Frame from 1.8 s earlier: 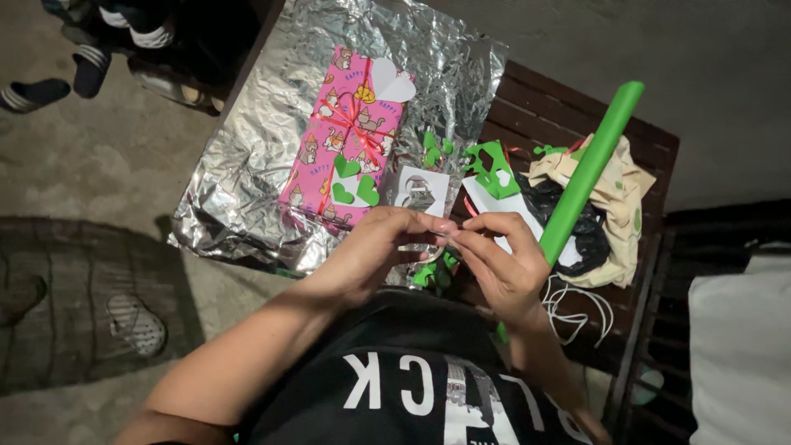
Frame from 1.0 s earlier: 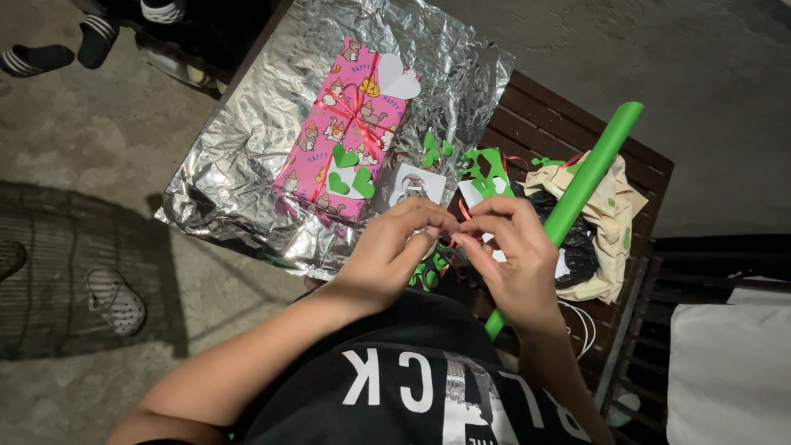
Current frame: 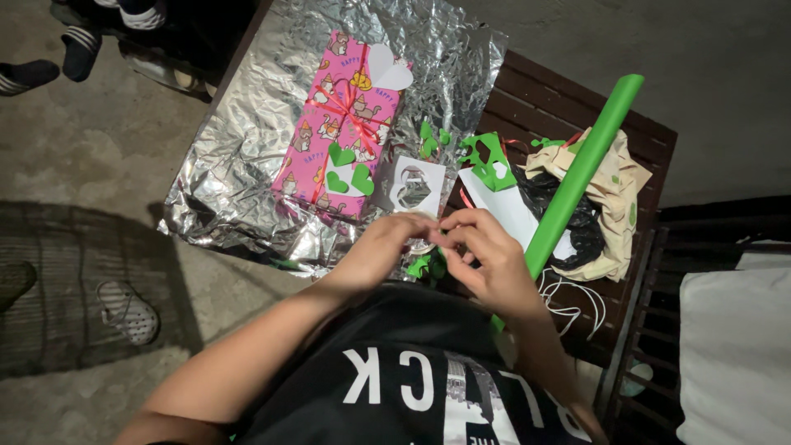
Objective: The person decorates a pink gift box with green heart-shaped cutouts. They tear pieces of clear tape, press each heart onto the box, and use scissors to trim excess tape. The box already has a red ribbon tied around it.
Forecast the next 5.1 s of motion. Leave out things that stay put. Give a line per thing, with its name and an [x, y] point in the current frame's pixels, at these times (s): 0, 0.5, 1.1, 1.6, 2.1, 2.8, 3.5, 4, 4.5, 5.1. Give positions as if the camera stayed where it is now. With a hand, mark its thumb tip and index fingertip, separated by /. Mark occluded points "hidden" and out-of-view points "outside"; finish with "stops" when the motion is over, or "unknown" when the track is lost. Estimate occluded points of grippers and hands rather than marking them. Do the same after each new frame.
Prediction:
green paper heart: [426, 130] [426, 130] [428, 138] [429, 144] [443, 171] [446, 211] [437, 228] [432, 209] [391, 135] [375, 78]
piece of clear tape: [438, 237] [469, 197] [452, 174] [444, 166] [445, 174] hidden hidden hidden hidden hidden
left hand: [415, 220]/[436, 233] [412, 180]/[412, 174] [416, 141]/[419, 135] [414, 140]/[420, 129] [434, 186]/[427, 172] [424, 210]/[421, 180] [422, 216]/[419, 176] [423, 214]/[423, 198] [380, 128]/[383, 133] [353, 67]/[356, 91]
right hand: [445, 252]/[440, 238] [475, 191]/[474, 188] [462, 172]/[457, 166] [458, 161]/[461, 150] [451, 178]/[462, 147] [447, 220]/[469, 163] [456, 234]/[455, 209] [449, 215]/[442, 204] [402, 141]/[402, 134] [383, 81]/[383, 79]

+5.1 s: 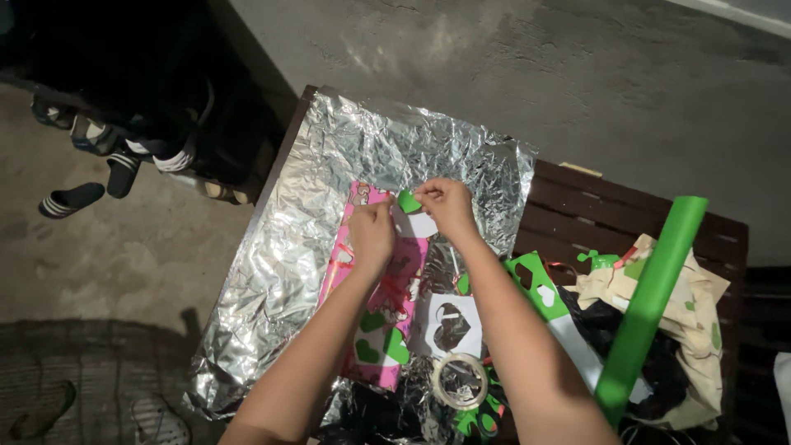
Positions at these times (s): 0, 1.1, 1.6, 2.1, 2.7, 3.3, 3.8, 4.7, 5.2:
roll of clear tape: [459, 381] [459, 381] [459, 381] [473, 383] [508, 408] [526, 426] outside outside outside
left hand: [387, 198]/[391, 217] [394, 219]/[401, 196] [431, 287]/[444, 250] [449, 365]/[455, 347] [478, 403]/[485, 384] [500, 404]/[486, 381] outside/[510, 402] outside outside
right hand: [417, 196]/[417, 195] [445, 184]/[447, 186] [515, 269]/[514, 269] [521, 379]/[524, 372] [508, 413]/[512, 396] outside/[532, 424] outside outside outside

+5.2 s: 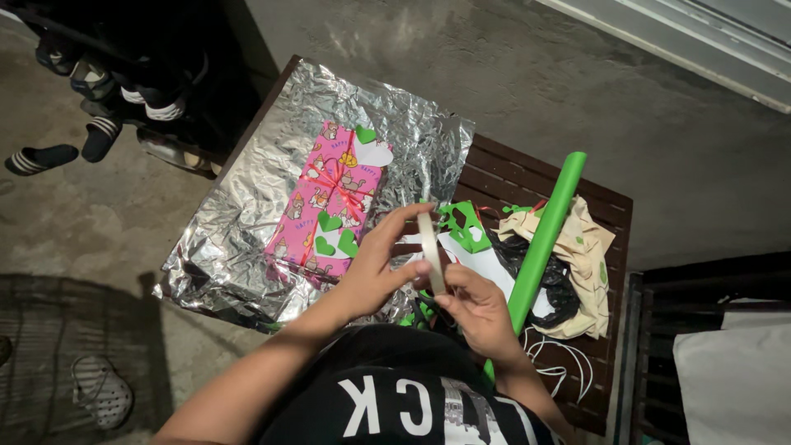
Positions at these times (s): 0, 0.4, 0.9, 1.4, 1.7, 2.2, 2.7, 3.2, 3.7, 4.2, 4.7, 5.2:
roll of clear tape: [430, 253] [452, 265] [461, 256] [458, 258] [454, 261] [451, 263] [451, 257] [447, 266] [444, 268] [450, 255] [449, 258] [448, 265]
left hand: [433, 267]/[432, 207] [455, 310]/[450, 222] [460, 304]/[468, 255] [445, 297]/[453, 252] [442, 272]/[443, 246] [429, 265]/[430, 253] [426, 255]/[431, 244] [422, 269]/[427, 256] [418, 258]/[417, 250] [432, 255]/[428, 250] [432, 252]/[426, 248] [410, 244]/[412, 236]
right hand: [439, 296]/[429, 280] [459, 283]/[440, 264] [462, 279]/[455, 254] [452, 283]/[444, 260] [446, 292]/[438, 270] [435, 285]/[427, 272] [436, 276]/[430, 265] [429, 288]/[423, 275] [434, 291]/[425, 275] [436, 275]/[429, 265] [440, 276]/[431, 262] [456, 282]/[450, 269]

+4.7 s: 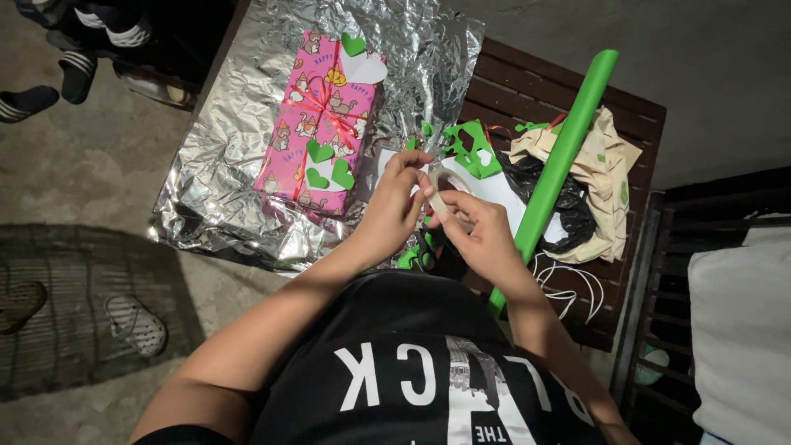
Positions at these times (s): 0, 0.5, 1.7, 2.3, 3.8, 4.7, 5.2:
roll of clear tape: [447, 195] [449, 202] hidden [408, 152] hidden hidden hidden
black-handled scissors: hidden hidden [457, 271] [430, 243] [427, 234] [413, 247] [413, 247]
piece of clear tape: hidden hidden hidden hidden [404, 186] [401, 195] [417, 199]
left hand: [430, 188]/[424, 185] [407, 181]/[409, 171] [374, 160]/[367, 134] [389, 138]/[386, 107] [400, 184]/[400, 139] [381, 177]/[388, 145] [409, 197]/[408, 145]
right hand: [441, 214]/[430, 200] [459, 220]/[452, 205] [442, 295]/[445, 277] [497, 275]/[407, 284] [489, 262]/[413, 275] [427, 241]/[434, 232] [424, 206]/[424, 194]

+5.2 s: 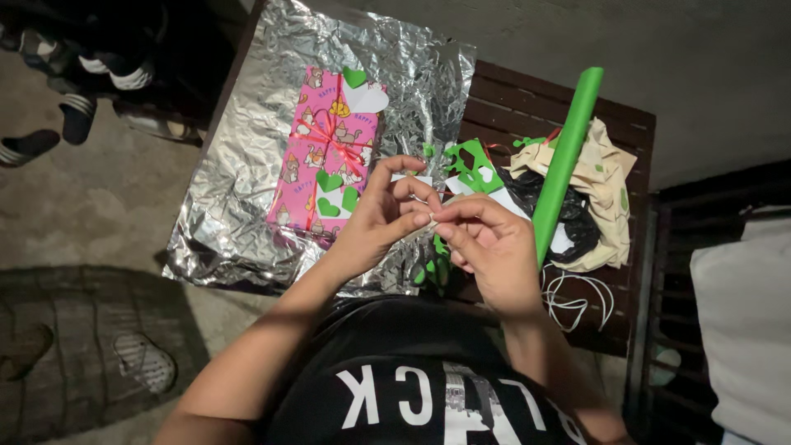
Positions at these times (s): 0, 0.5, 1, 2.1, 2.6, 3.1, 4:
piece of clear tape: [434, 219] [457, 210] [462, 205] [487, 204] [460, 210] [462, 245] hidden
left hand: [426, 217]/[421, 167] [441, 213]/[431, 165] [441, 210]/[436, 197] [474, 212]/[481, 204] [456, 216]/[450, 209] [456, 271]/[461, 252] [430, 156]/[413, 153]
right hand: [441, 226]/[441, 214] [471, 225]/[469, 220] [491, 209]/[494, 200] [488, 205]/[501, 195] [463, 228]/[462, 207] [464, 258]/[462, 250] [533, 241]/[537, 230]

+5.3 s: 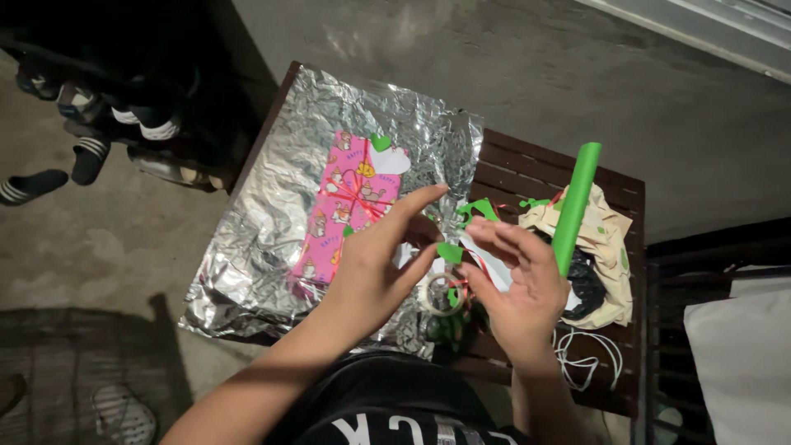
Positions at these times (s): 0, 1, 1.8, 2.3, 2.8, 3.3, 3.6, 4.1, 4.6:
green paper heart: [450, 253] [414, 254] [406, 238] [407, 225] [396, 181] [380, 164] [381, 164] stops
left hand: [437, 250]/[439, 185] [406, 253]/[378, 190] [382, 216]/[375, 194] [380, 209]/[374, 194] [364, 191]/[358, 183] [374, 166]/[366, 167] [377, 168]/[366, 170] [378, 175]/[371, 170] [375, 169]/[375, 164]
right hand: [463, 267]/[501, 223] [428, 267]/[455, 226] [414, 245]/[414, 237] [411, 233]/[423, 218] [406, 191]/[410, 186] [388, 174]/[389, 175] [389, 174]/[392, 172] [396, 173]/[403, 165] [392, 172]/[399, 170]

